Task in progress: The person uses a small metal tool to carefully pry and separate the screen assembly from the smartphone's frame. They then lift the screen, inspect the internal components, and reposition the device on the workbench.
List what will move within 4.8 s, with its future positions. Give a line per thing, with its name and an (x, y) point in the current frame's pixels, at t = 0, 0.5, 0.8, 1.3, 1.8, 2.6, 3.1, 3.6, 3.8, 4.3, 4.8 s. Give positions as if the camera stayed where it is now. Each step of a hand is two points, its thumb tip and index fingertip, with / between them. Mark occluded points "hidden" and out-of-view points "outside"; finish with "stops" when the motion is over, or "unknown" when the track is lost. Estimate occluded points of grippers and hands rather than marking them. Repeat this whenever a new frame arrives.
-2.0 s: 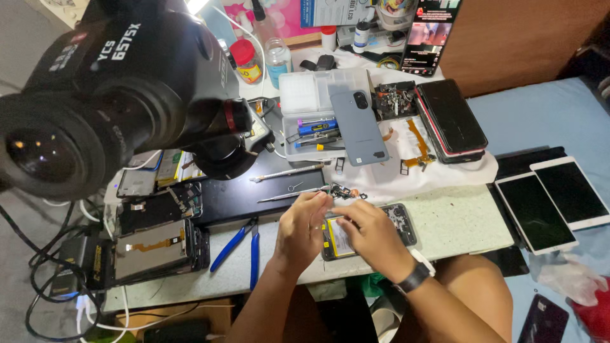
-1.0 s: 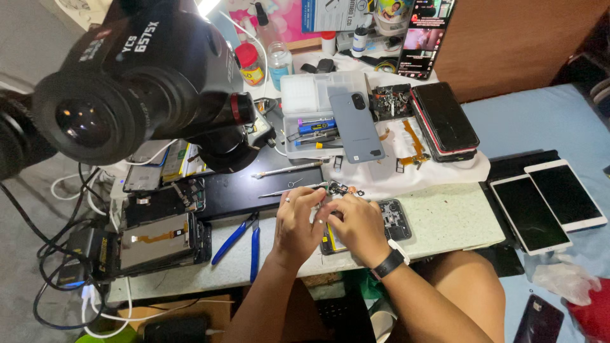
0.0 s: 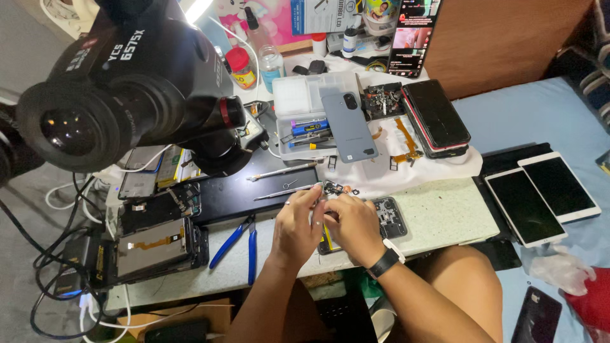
small metal screwdriver with red cap: (318, 201) (312, 199) (304, 198) (297, 197) (303, 207) (308, 211) (317, 216) (310, 214) (319, 216) (322, 214) (319, 208)
left hand: (324, 203)/(316, 187) (317, 199)/(300, 184) (311, 200)/(288, 188) (308, 199)/(280, 185) (310, 209)/(291, 193) (312, 217)/(302, 200) (319, 223)/(316, 210) (319, 213)/(305, 202) (320, 221)/(319, 208) stops
right hand: (322, 214)/(325, 212) (321, 216)/(325, 213) (323, 215)/(327, 212) (333, 214)/(331, 210) (331, 230)/(328, 218) stops

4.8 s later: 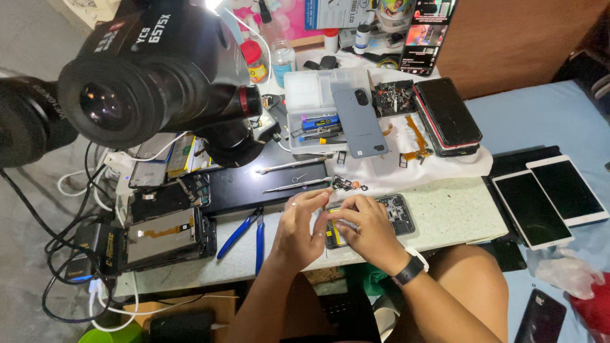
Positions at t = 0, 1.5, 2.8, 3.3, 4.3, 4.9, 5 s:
small metal screwdriver with red cap: (328, 201) (322, 209) (313, 204) (310, 204) (325, 211) (340, 215) (339, 214)
left hand: (329, 216)/(324, 199) (326, 214)/(319, 197) (326, 203)/(302, 191) (324, 202)/(298, 190) (330, 214)/(320, 201) (331, 228)/(339, 211) (341, 220)/(345, 207)
right hand: (336, 228)/(331, 216) (338, 227)/(332, 217) (335, 229)/(343, 223) (333, 232)/(343, 225) (342, 226)/(335, 221) (343, 228)/(341, 222) (343, 228)/(341, 224)

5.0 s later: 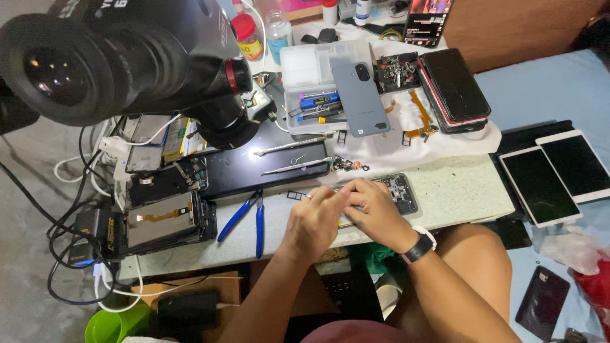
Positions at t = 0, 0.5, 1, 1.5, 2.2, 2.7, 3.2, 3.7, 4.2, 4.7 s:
small metal screwdriver with red cap: (337, 196) (331, 192) (332, 191) (333, 190) (338, 189) (334, 195) (338, 196) (335, 194) (332, 190) (323, 190)
left hand: (340, 202)/(344, 189) (338, 197)/(328, 186) (336, 203)/(336, 188) (337, 200)/(332, 184) (335, 201)/(334, 185) (342, 199)/(331, 183) (345, 202)/(339, 186) (333, 200)/(332, 185) (336, 200)/(328, 180) (331, 193)/(318, 176)

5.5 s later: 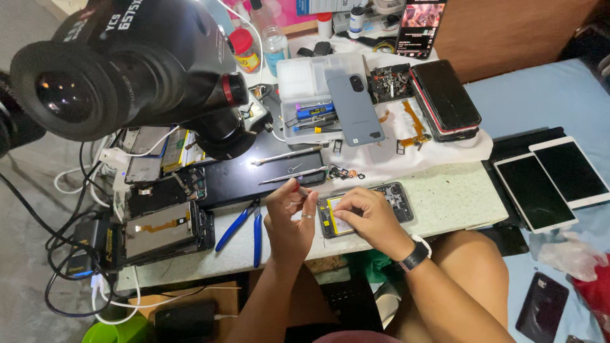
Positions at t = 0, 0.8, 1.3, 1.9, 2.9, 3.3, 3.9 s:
small metal screwdriver with red cap: (304, 192) (304, 203) (313, 212) (316, 208) (318, 204) (329, 211) (331, 207)
left hand: (314, 196)/(293, 181) (313, 204)/(292, 188) (317, 221)/(304, 206) (317, 211)/(307, 200) (316, 218)/(308, 211) (327, 215)/(325, 205) (326, 215)/(329, 196)
right hand: (338, 214)/(339, 212) (339, 218)/(339, 212) (339, 225)/(330, 213) (338, 224)/(330, 213) stops

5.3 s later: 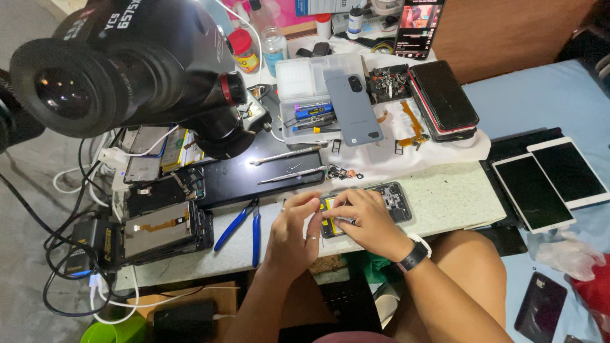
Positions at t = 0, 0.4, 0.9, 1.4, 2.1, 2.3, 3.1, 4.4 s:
small metal screwdriver with red cap: (319, 208) (316, 212) (304, 205) (297, 200) (306, 206) (311, 215) (317, 220) (325, 221)
left hand: (324, 215)/(313, 203) (326, 213)/(312, 201) (313, 206)/(295, 192) (305, 203)/(287, 188) (310, 208)/(296, 194) (318, 220)/(306, 207) (319, 225)/(313, 216) (326, 226)/(319, 213)

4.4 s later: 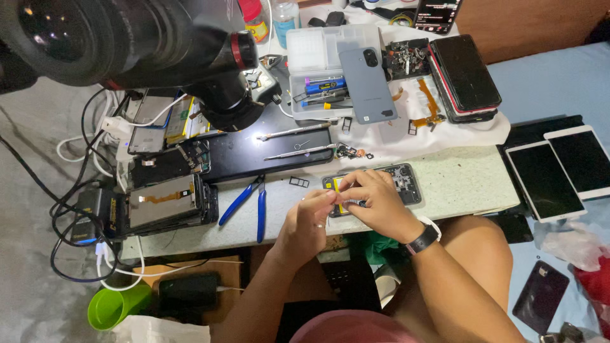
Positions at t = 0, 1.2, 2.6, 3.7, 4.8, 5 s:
small metal screwdriver with red cap: (333, 201) (318, 199) (328, 200) (335, 197) stops
left hand: (333, 207)/(327, 193) (325, 204)/(310, 189) (331, 204)/(323, 193) (332, 206)/(337, 190) (342, 202)/(327, 191) (337, 197)/(329, 184)
right hand: (347, 207)/(338, 202) (340, 220)/(332, 201) stops

